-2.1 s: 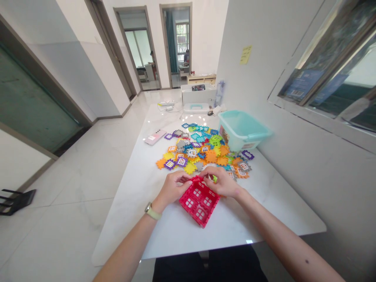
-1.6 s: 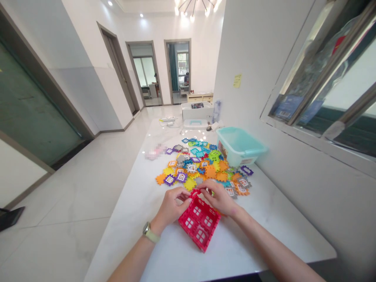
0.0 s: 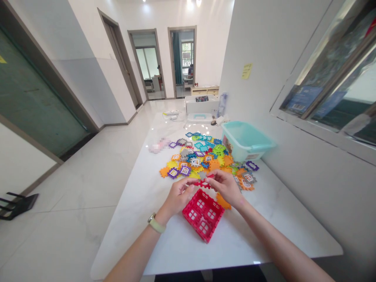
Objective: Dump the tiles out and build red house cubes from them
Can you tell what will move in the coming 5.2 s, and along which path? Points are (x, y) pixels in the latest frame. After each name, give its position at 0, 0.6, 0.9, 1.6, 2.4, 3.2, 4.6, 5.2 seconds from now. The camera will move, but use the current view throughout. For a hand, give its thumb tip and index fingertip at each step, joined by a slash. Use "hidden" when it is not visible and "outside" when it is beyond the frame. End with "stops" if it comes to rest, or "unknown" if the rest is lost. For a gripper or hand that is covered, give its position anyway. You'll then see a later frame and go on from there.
partly built red house cube: (203, 215) (196, 207) (193, 209) (210, 218) stops
red triangular tile: (201, 183) (208, 179) (206, 176) (205, 180) (203, 181) (204, 186) (200, 189) (202, 189)
left hand: (194, 186)/(198, 182) (188, 196)/(196, 185) (185, 192)/(190, 185) (199, 200)/(198, 183) (201, 178)/(201, 174) (202, 181)/(204, 186) (198, 190)/(201, 189) (197, 192)/(203, 187)
right hand: (205, 179)/(206, 180) (209, 172)/(210, 175) (210, 174)/(208, 172) (206, 178)/(208, 177) (208, 183)/(212, 184) (207, 185)/(210, 185) (204, 188)/(208, 190) (209, 188)/(214, 192)

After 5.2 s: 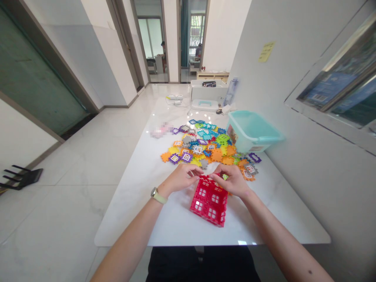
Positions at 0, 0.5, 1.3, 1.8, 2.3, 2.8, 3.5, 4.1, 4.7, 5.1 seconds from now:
partly built red house cube: (210, 201) (210, 201) (210, 203) (210, 208) (201, 195) (195, 186) stops
red triangular tile: (203, 176) (202, 178) (202, 181) (205, 183) (198, 175) (189, 168) stops
red triangular tile: hidden hidden hidden hidden hidden hidden (212, 139) (212, 141) (213, 149) (197, 160)
left hand: (198, 178)/(204, 174) (197, 179)/(204, 180) (197, 181)/(203, 182) (203, 186)/(207, 183) (191, 176)/(196, 175) (189, 171)/(192, 165) (189, 172)/(195, 167) (190, 172)/(195, 168) (192, 172)/(197, 166) (199, 168)/(197, 163)
right hand: (211, 175)/(215, 179) (209, 177)/(213, 181) (209, 181)/(213, 183) (212, 188)/(213, 185) (202, 179)/(205, 179) (216, 156)/(216, 164) (212, 140)/(210, 139) (214, 143)/(214, 140) (216, 148)/(219, 149) (202, 170)/(198, 166)

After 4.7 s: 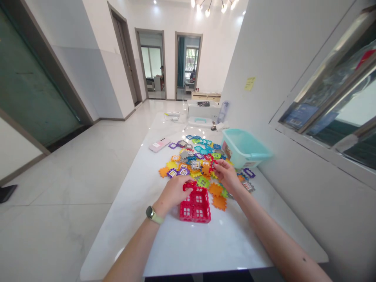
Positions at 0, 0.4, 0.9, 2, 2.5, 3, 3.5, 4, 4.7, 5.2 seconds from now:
red triangular tile: (211, 164) (197, 175) (200, 176) (201, 182) (219, 172) (220, 174) (218, 176) (217, 176) (211, 180) (207, 173)
left hand: (191, 188)/(196, 181) (199, 183)/(196, 178) (197, 181)/(197, 177) (193, 187)/(194, 183) (194, 188)/(195, 183) (192, 188)/(194, 182) (193, 188)/(195, 181) (193, 189)/(195, 182) (204, 182)/(206, 176) (193, 182)/(197, 174)
right hand: (214, 163)/(216, 164) (202, 185)/(198, 181) (205, 181)/(200, 174) (203, 185)/(203, 185) (219, 169)/(216, 174) (221, 164)/(214, 174) (221, 165)/(209, 172) (219, 166)/(209, 178) (205, 184)/(210, 185) (207, 176)/(206, 178)

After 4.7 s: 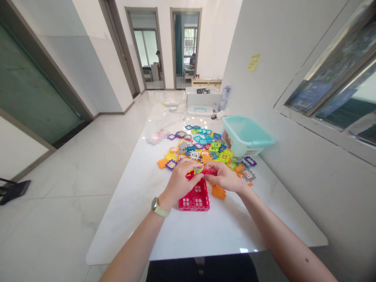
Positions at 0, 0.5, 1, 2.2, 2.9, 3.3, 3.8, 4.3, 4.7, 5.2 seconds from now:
partly built red house cube: (194, 195) (193, 194) (194, 194) (193, 194) (190, 189) (190, 188) (189, 189) (189, 186) stops
red triangular tile: (190, 175) (186, 176) (189, 174) (188, 174) (185, 170) (184, 170) (183, 170) stops
red triangular tile: (209, 171) (204, 164) (201, 173) (201, 174) (196, 170) (196, 170) (196, 171) (196, 168) stops
left hand: (201, 173)/(203, 167) (190, 173)/(194, 165) (193, 179)/(198, 172) (193, 178)/(195, 173) (189, 175)/(190, 168) (187, 176)/(190, 167) (187, 175)/(189, 167) (183, 174)/(185, 165) (179, 177)/(182, 169) (183, 174)/(185, 166)
right hand: (202, 175)/(207, 176) (204, 167)/(203, 169) (200, 174)/(197, 173) (202, 173)/(197, 175) (201, 172)/(198, 174) (201, 173)/(197, 171) (199, 172)/(195, 173) (200, 171)/(197, 171) (206, 170)/(201, 167) (199, 170)/(197, 172)

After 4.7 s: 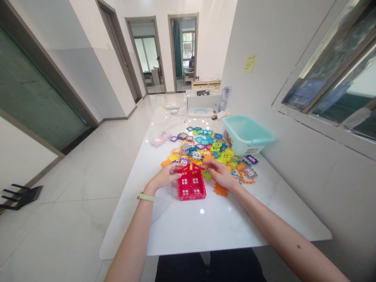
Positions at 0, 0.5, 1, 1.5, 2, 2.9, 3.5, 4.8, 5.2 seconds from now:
left hand: (182, 176)/(185, 168) (186, 173)/(188, 166) (189, 173)/(191, 168) (190, 173)/(192, 169) (191, 174)/(193, 169) (192, 173)/(193, 168) (194, 173)/(194, 169) (193, 169)/(195, 165) (193, 169)/(195, 167)
right hand: (208, 169)/(203, 166) (201, 169)/(200, 171) (200, 169)/(199, 171) (202, 168)/(201, 171) (200, 170)/(200, 172) (199, 170)/(199, 172) (200, 169)/(200, 172) (200, 169)/(200, 171) (204, 166)/(205, 163)

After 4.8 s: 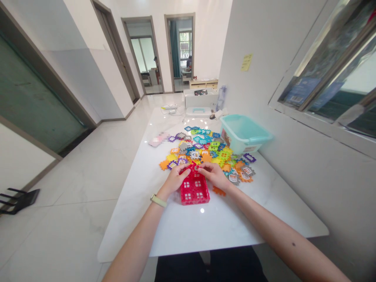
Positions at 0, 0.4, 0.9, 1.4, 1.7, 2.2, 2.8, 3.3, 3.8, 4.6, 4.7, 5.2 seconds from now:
partly built red house cube: (194, 189) (194, 188) (194, 189) (193, 189) (192, 189) (192, 189) (193, 190) (193, 192) (192, 191) (189, 185) (187, 184) (188, 187)
red triangular tile: (186, 170) (185, 170) (186, 170) (185, 171) (184, 172) (184, 172) (186, 174) (185, 174) (184, 174) (180, 170) (178, 168) (179, 171)
red triangular tile: (196, 168) (199, 166) (214, 156) (218, 162) (216, 163) (216, 163) (208, 173) (212, 181) stops
left hand: (191, 170)/(193, 166) (191, 170)/(193, 167) (192, 173)/(191, 167) (188, 176)/(187, 172) (187, 176)/(187, 174) (187, 176)/(183, 176) (186, 178)/(184, 178) (187, 177)/(186, 177) (187, 180)/(189, 171) (180, 174)/(186, 164) (178, 173)/(184, 162) (182, 174)/(184, 168)
right hand: (198, 169)/(198, 171) (202, 166)/(203, 163) (209, 158)/(209, 155) (208, 165)/(208, 157) (208, 166)/(206, 158) (208, 167)/(205, 159) (206, 171)/(201, 166) (206, 174)/(200, 172) (208, 166)/(204, 161) (208, 163)/(205, 161) (208, 163)/(206, 162) (213, 161)/(210, 162)

